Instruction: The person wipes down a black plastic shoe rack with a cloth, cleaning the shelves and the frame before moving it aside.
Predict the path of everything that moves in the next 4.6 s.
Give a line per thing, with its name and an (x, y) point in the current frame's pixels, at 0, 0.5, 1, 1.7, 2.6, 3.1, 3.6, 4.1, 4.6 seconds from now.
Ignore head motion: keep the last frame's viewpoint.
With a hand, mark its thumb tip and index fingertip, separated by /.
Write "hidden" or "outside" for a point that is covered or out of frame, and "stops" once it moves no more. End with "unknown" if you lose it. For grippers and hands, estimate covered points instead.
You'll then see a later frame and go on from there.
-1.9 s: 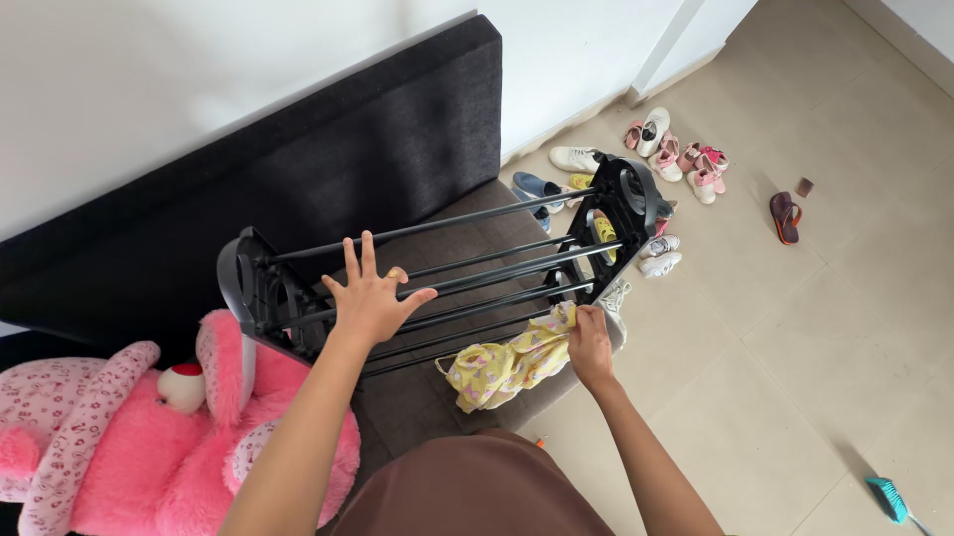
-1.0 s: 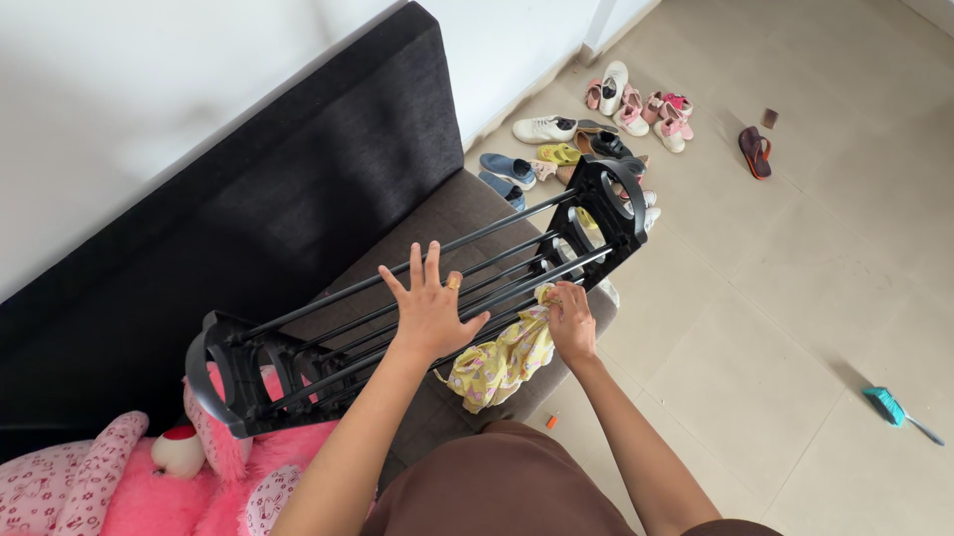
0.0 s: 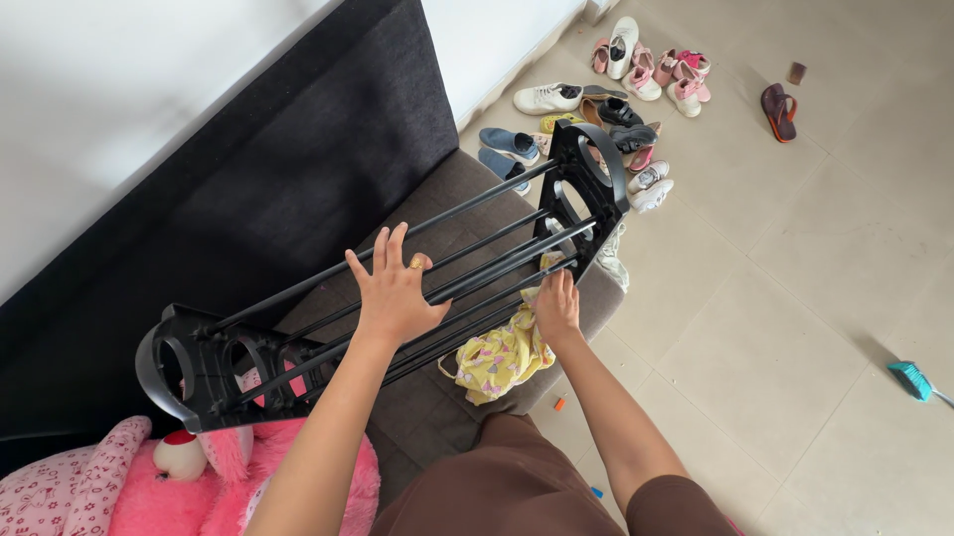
yellow patterned cloth: (504, 353) (501, 346) (498, 348) (501, 340) (466, 368) (477, 365) (471, 353) (488, 358) (484, 377)
left hand: (445, 304)/(425, 269) (444, 307)/(425, 269) (443, 303)/(425, 265) (445, 302)/(425, 270) (444, 301)/(424, 271) (441, 300)/(422, 258) (472, 337)/(468, 310) (460, 320)/(455, 313) (471, 325)/(464, 301)
right hand: (541, 299)/(550, 273) (542, 263)/(555, 229) (542, 307)/(535, 290) (548, 281)/(547, 255) (512, 335)/(499, 318) (517, 341)/(514, 329) (517, 308)/(509, 292) (542, 326)/(539, 301) (513, 363)/(520, 349)

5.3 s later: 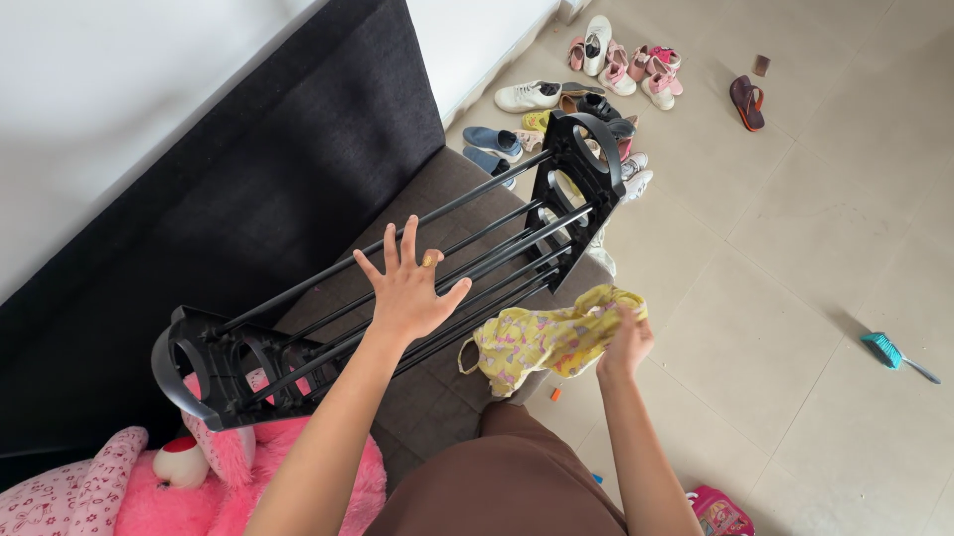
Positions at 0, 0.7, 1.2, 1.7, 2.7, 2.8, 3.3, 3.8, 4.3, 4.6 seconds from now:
black plastic shoe rack: (402, 286) (411, 283) (419, 270) (422, 271) (417, 282) (414, 288) (414, 289) (424, 269) stops
yellow patterned cloth: (544, 339) (521, 334) (516, 327) (513, 311) (514, 334) (511, 343) (521, 336) (523, 312) (524, 295) (518, 301)
left hand: (465, 285)/(437, 264) (474, 286)/(442, 262) (480, 293)/(443, 262) (494, 286)/(454, 243) (499, 288)/(456, 247) (497, 290)/(455, 251) (500, 291)/(456, 254) (499, 282)/(460, 253) (498, 278)/(459, 245) (497, 277)/(459, 244)
right hand: (622, 305)/(620, 302) (542, 274)/(555, 259) (538, 248)/(568, 236) (527, 226)/(549, 211) (534, 291)/(551, 279) (530, 309)/(544, 296) (548, 287)/(569, 270) (525, 239)/(548, 223) (559, 235)/(558, 224) (561, 248)/(567, 240)

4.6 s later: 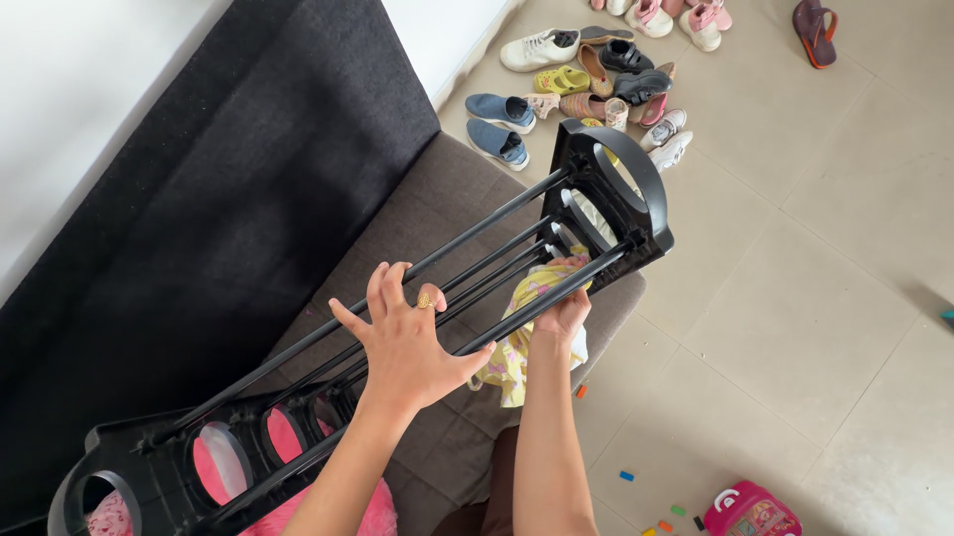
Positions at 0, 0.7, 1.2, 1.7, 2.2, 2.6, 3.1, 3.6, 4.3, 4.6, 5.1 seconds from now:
black plastic shoe rack: (395, 335) (389, 348) (399, 377) (405, 396) (404, 397) (400, 397) (403, 396) (404, 393) (419, 386) (412, 382) (412, 383)
yellow patterned cloth: (522, 337) (520, 360) (535, 371) (539, 353) (539, 355) (539, 360) (539, 352) (537, 350) (538, 328) (542, 344) (540, 347)
left hand: (488, 351)/(440, 307) (488, 352)/(439, 310) (508, 384)/(457, 331) (512, 385)/(461, 343) (510, 388)/(459, 344) (511, 392)/(457, 346) (512, 390)/(461, 346) (508, 393)/(461, 348) (513, 394)/(474, 343) (510, 388)/(463, 343) (514, 388)/(462, 341)
right hand: (573, 272)/(581, 262) (572, 327)/(569, 314) (554, 301)/(580, 278) (563, 277)/(575, 244) (563, 290)/(581, 273) (565, 298)/(580, 266) (555, 275)/(574, 241) (558, 267)/(567, 237) (547, 271)/(551, 269) (546, 270)/(555, 249) (556, 269)/(574, 243)

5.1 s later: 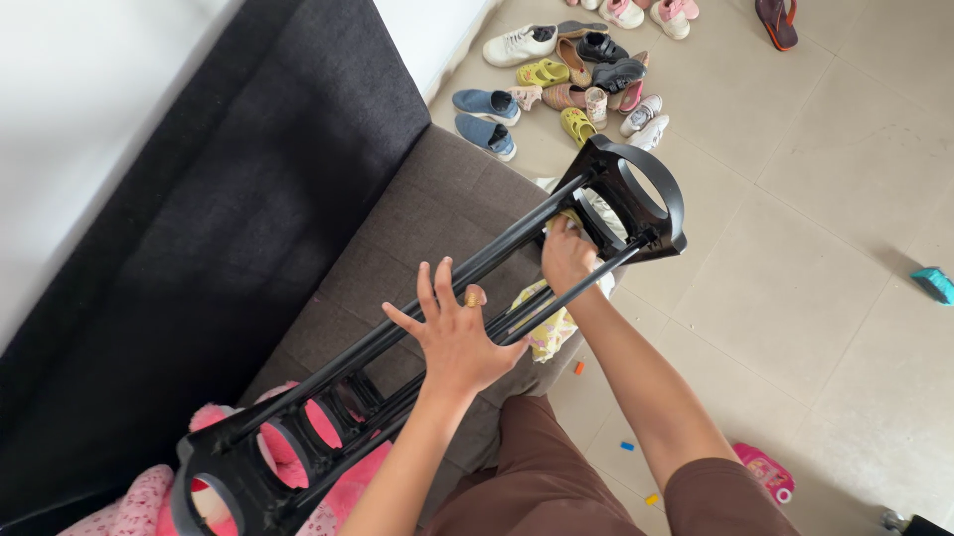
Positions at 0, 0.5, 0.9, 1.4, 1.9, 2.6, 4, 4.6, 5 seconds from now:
black plastic shoe rack: (435, 345) (430, 349) (421, 350) (414, 344) (410, 346) (416, 340) (434, 324) stops
yellow patterned cloth: (544, 319) (550, 319) (543, 341) (566, 330) (554, 351) (546, 331) (539, 329) (537, 332) (533, 334)
left hand: (530, 342)/(478, 304) (527, 343)/(478, 304) (515, 333)/(467, 295) (511, 327)/(465, 293) (510, 329)/(462, 292) (510, 326)/(467, 294) stops
right hand: (554, 244)/(570, 219) (561, 262)/(570, 259) (557, 305)/(575, 284) (631, 326)/(605, 310) (598, 339)/(598, 341) (572, 301)/(596, 282) (568, 273)/(603, 250) (560, 281)/(599, 259) (558, 270)/(603, 253)

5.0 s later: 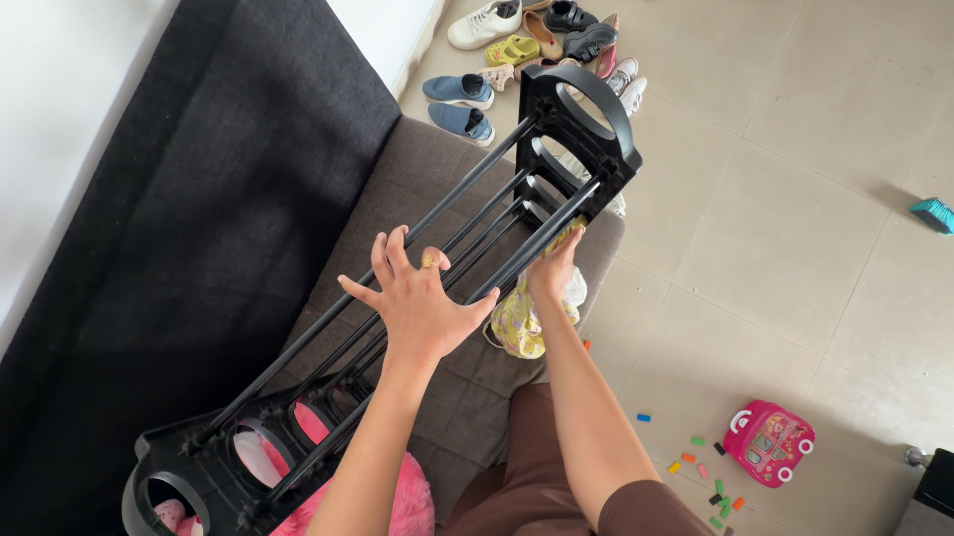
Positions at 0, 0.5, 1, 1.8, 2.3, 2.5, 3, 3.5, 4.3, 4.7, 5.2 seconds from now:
black plastic shoe rack: (405, 313) (401, 309) (409, 310) (423, 333) (436, 340) (444, 341) (441, 331) (438, 330) (435, 338) (428, 337) (419, 340)
yellow patterned cloth: (523, 313) (523, 312) (529, 310) (546, 288) (544, 299) (540, 294) (536, 297) (537, 297) (538, 295) (544, 299) (543, 311)
left hand: (492, 296)/(444, 273) (487, 296)/(440, 273) (495, 298)/(448, 275) (517, 318)/(463, 284) (533, 319)/(475, 291) (539, 326)/(489, 297) (533, 318)/(484, 292) (534, 321)/(483, 293) (529, 324)/(479, 293) (528, 326)/(475, 289) (525, 319)/(469, 285)
right hand: (541, 244)/(585, 222) (543, 255)/(577, 240) (540, 238)/(553, 222) (552, 239)/(580, 220) (560, 239)/(570, 244) (562, 229)/(567, 235) (555, 218)/(574, 200) (548, 220)/(563, 192) (561, 219)/(569, 184) (561, 224)/(566, 187) (557, 235)/(566, 199)

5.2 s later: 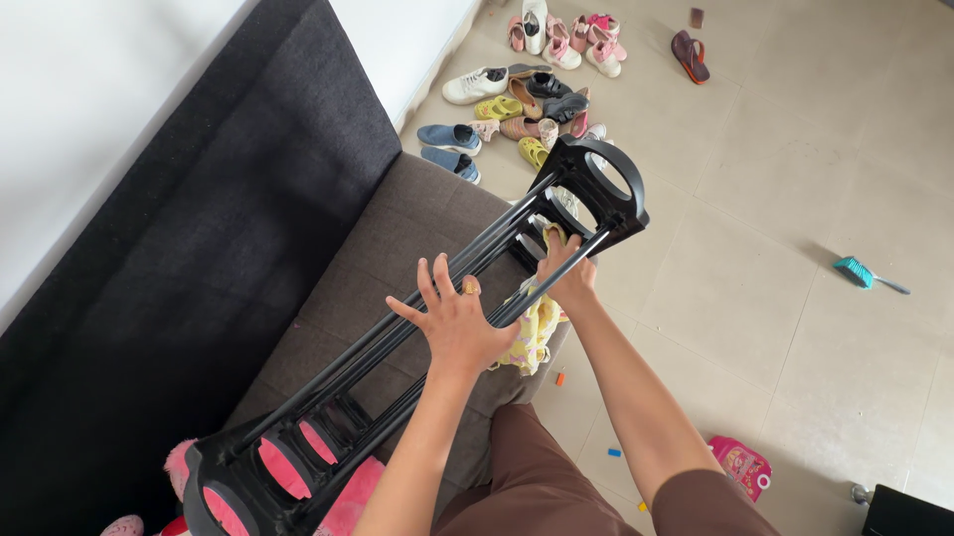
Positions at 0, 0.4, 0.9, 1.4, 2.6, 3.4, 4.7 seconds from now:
black plastic shoe rack: (422, 339) (413, 343) (410, 344) (409, 333) (361, 313) (374, 321) (331, 334)
yellow patterned cloth: (531, 328) (522, 341) (515, 356) (506, 370) (527, 347) (471, 375) (383, 419)
left hand: (520, 322)/(470, 291) (510, 324)/(469, 281) (433, 383)/(388, 343) (400, 390)/(379, 342) (391, 319)/(355, 296) (214, 429)/(158, 406) (115, 504)/(45, 513)
right hand: (545, 257)/(554, 226) (555, 299)/(553, 291) (550, 322)/(545, 327) (542, 315)/(516, 316) (602, 303)/(587, 294) (455, 330)/(445, 333) (315, 473)/(285, 447)

